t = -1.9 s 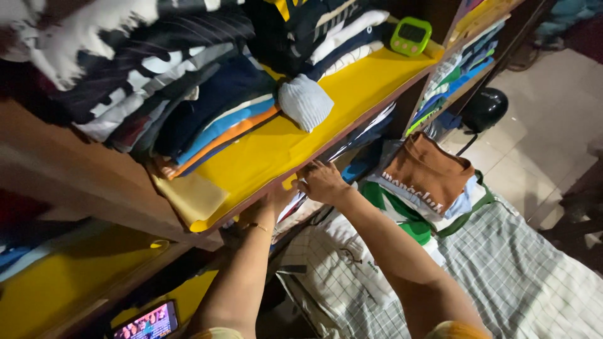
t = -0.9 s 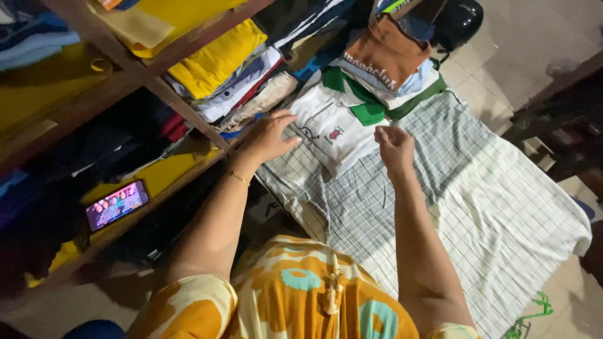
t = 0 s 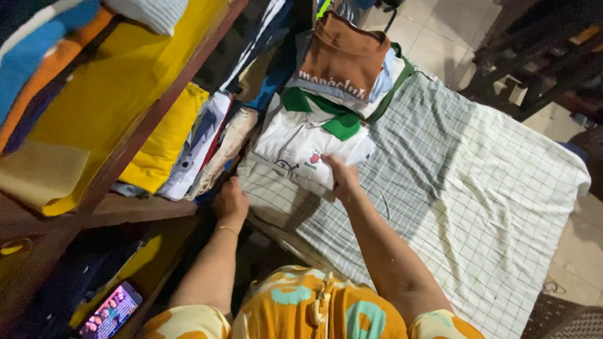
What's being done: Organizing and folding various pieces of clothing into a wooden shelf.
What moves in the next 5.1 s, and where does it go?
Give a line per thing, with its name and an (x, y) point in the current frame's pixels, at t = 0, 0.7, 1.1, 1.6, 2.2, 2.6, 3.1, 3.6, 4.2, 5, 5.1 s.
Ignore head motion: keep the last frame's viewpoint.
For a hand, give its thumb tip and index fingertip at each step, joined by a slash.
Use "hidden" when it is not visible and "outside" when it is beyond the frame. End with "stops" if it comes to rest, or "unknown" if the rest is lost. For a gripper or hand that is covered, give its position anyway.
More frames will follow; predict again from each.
folded shirt stack topped by white polo with green collar: (311, 143) (314, 148) (306, 156) (315, 92) (351, 82) (352, 83) (365, 104) stops
left hand: (245, 194)/(237, 184) (276, 149)/(252, 150) (271, 158)/(276, 162) (264, 125)/(277, 101) (314, 97)/(322, 96) (314, 100)/(320, 101) (334, 111)/(324, 85) (323, 110)/(322, 86) (360, 163)/(369, 140) (432, 233)/(424, 204) (444, 247)/(443, 218)
right hand: (325, 157)/(326, 160) (338, 169)/(352, 173) (316, 184)/(317, 186) (331, 144)/(337, 125) (371, 113)/(378, 104) (373, 118)/(381, 109) (363, 112)/(396, 88) (349, 121)/(355, 92) (380, 177)/(395, 156) (475, 224)/(488, 206) (445, 227)/(452, 204)

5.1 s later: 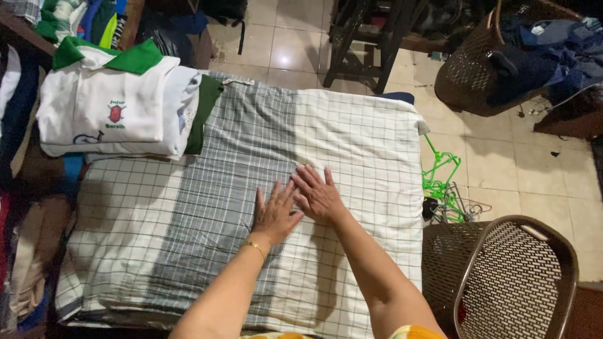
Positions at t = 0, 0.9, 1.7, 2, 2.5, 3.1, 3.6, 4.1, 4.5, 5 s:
left hand: (298, 214)/(292, 188) (261, 229)/(256, 205) (197, 267)/(196, 241) (113, 260)/(107, 231) outside outside outside outside outside outside
right hand: (299, 196)/(299, 171) (328, 182)/(333, 161) (229, 208)/(229, 187) (113, 210)/(103, 185) outside outside outside outside outside outside

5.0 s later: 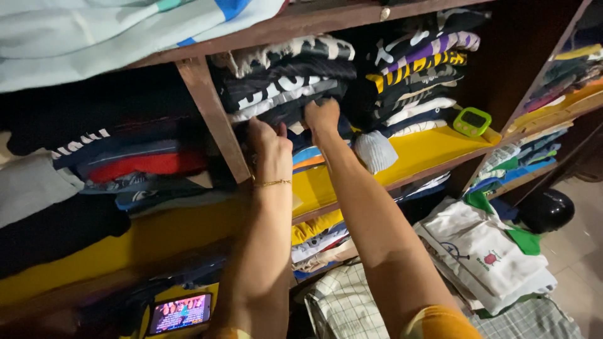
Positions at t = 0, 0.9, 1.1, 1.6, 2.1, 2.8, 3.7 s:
stack of folded black, white and grey printed shirts: (285, 77) (289, 91) (287, 92) (275, 92) (275, 100) (274, 77) (274, 77)
left hand: (249, 118)/(261, 114) (249, 134)/(263, 125) (258, 123)/(272, 116) (268, 125)/(280, 118) (269, 132)/(286, 113) (287, 140)/(263, 138) (414, 230)/(389, 192)
right hand: (313, 100)/(310, 104) (329, 110)/(329, 110) (330, 115)/(371, 96) (263, 93)/(301, 46) (278, 111)/(301, 66) (375, 159)/(394, 125) (526, 318)/(556, 298)

